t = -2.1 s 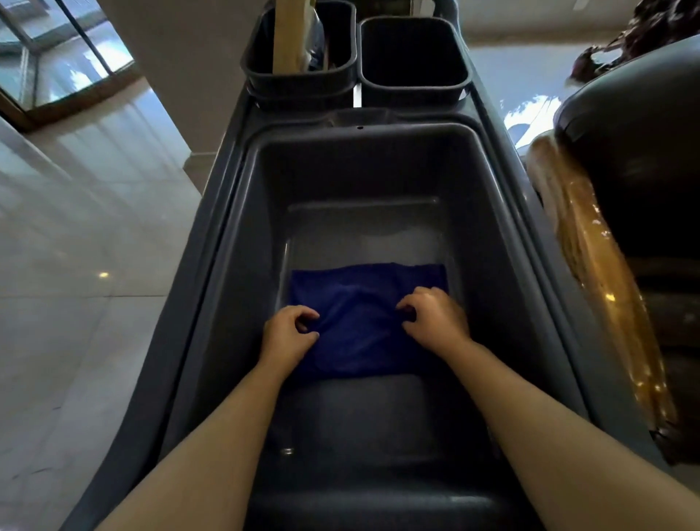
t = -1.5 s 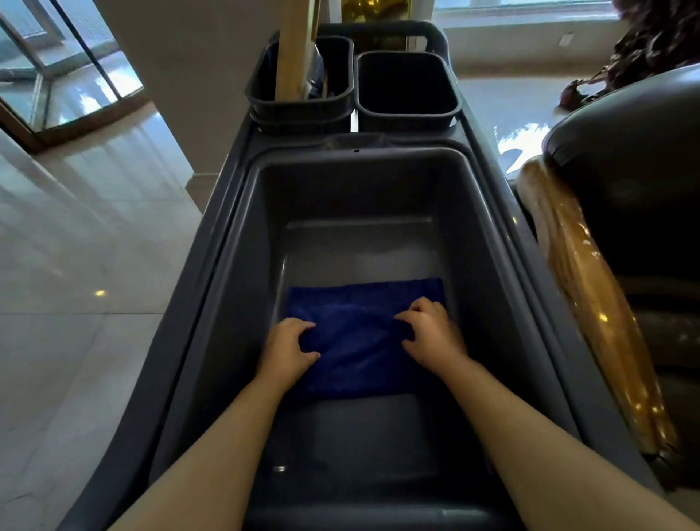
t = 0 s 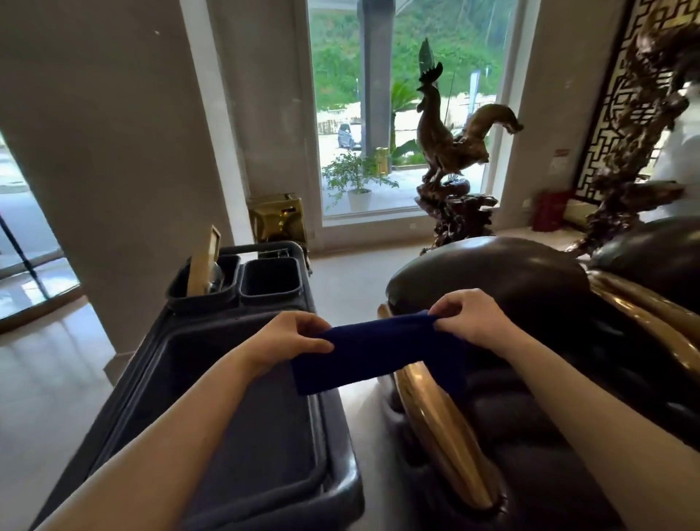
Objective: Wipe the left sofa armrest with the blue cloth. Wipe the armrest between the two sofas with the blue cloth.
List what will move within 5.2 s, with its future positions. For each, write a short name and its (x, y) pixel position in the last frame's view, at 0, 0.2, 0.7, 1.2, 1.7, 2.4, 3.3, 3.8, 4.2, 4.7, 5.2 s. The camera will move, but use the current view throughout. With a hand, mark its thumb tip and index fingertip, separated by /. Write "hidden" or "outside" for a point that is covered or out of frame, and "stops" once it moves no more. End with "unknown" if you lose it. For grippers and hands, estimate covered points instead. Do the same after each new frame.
blue cloth: (381, 348) (452, 360) (474, 366) (449, 368) (431, 383) (427, 374) (404, 335) (409, 344) (410, 342) (437, 289) (545, 292)
left hand: (331, 349)/(335, 337) (400, 359)/(404, 351) (435, 371)/(439, 362) (426, 372)/(424, 367) (409, 384)/(409, 377) (422, 369)/(406, 359) (399, 331)/(388, 323) (398, 347)/(393, 339) (395, 341)/(396, 342) (417, 286)/(421, 286) (520, 279)/(526, 280)
right hand: (434, 327)/(429, 319) (496, 334)/(495, 327) (501, 353)/(501, 346) (469, 363)/(466, 357) (448, 377)/(444, 369) (425, 369)/(432, 353) (403, 330)/(410, 316) (417, 345)/(417, 332) (419, 335)/(420, 335) (447, 284)/(448, 285) (563, 284)/(566, 285)

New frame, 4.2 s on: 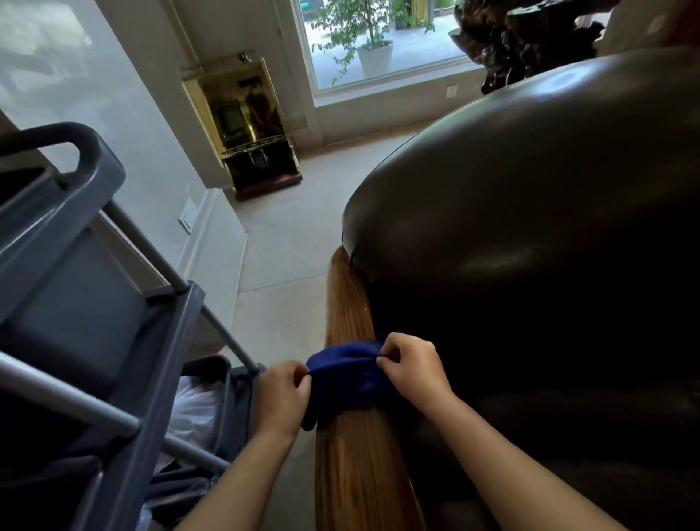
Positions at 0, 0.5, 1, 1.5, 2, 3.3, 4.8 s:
blue cloth: (347, 378) (357, 291) hidden hidden hidden outside outside
left hand: (308, 373)/(313, 372) (256, 273)/(262, 279) unknown
right hand: (377, 354)/(377, 355) (429, 249)/(432, 255) unknown

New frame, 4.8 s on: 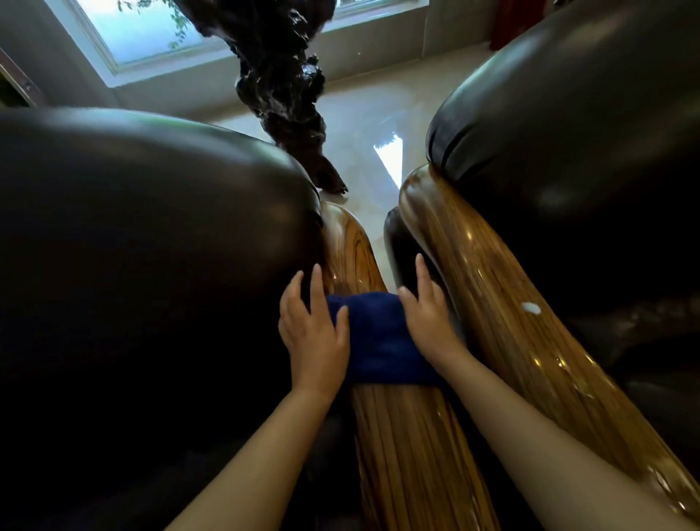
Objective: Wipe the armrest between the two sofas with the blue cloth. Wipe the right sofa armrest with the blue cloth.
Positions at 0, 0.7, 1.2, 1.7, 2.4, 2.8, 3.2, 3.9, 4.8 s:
blue cloth: (377, 338) (381, 347) (427, 297) outside (617, 376) (586, 377) (541, 329) (491, 256) (594, 225)
left hand: (341, 306)/(316, 267) (342, 341)/(340, 323) (359, 303)/(355, 277) outside (612, 381)/(579, 350) (542, 338)/(491, 309) (518, 295)/(474, 271) (470, 242)/(447, 222) (536, 211)/(534, 207)
right hand: (397, 286)/(422, 250) (413, 332)/(410, 313) (492, 264)/(473, 235) outside (631, 376)/(614, 326) (585, 322)/(590, 283) (531, 294)/(563, 258) (521, 235)/(513, 225) (635, 184)/(646, 186)

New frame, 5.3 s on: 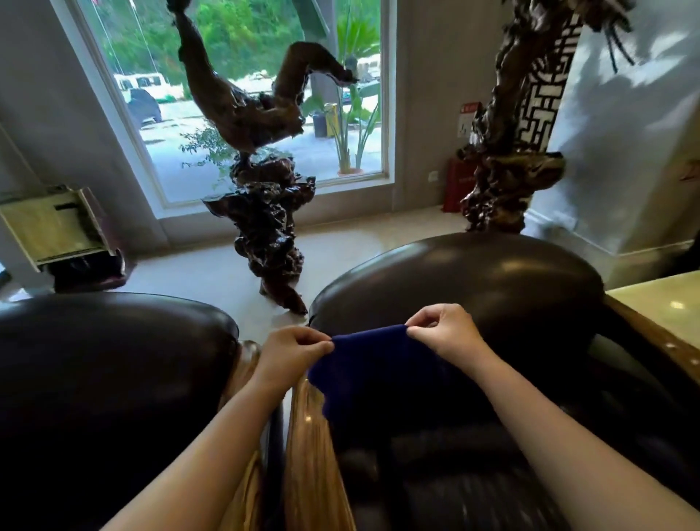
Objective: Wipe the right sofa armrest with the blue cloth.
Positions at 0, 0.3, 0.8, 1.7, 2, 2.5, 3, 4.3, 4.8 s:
blue cloth: (374, 367) (480, 455) outside outside outside outside outside (654, 324) (695, 330)
left hand: (331, 346)/(334, 343) (420, 422)/(418, 410) outside outside outside outside (696, 356)/(674, 341) (638, 317)/(629, 309) (666, 323)/(664, 319)
right hand: (407, 332)/(405, 332) (533, 413)/(535, 419) outside outside outside outside outside (665, 321)/(654, 313) outside

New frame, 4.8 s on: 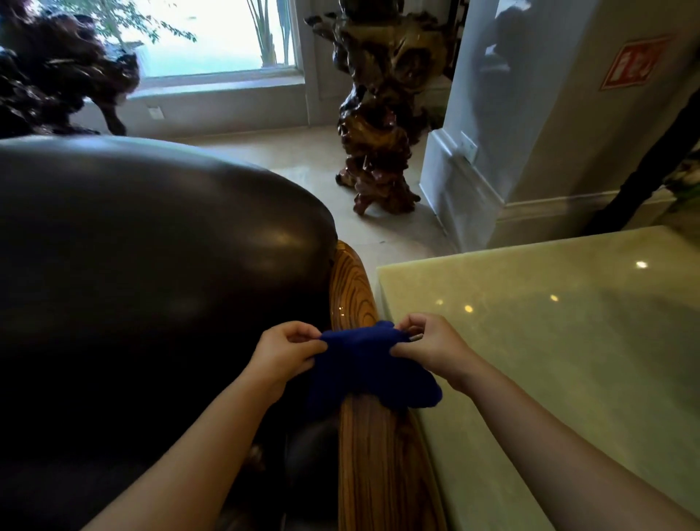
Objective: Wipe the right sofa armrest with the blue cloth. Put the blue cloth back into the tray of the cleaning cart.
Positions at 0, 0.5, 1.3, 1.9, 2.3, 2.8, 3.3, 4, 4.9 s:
blue cloth: (364, 365) (138, 304) hidden hidden hidden hidden hidden hidden hidden
left hand: (322, 344)/(322, 335) outside unknown
right hand: (388, 350)/(388, 337) (246, 215)/(214, 172) unknown

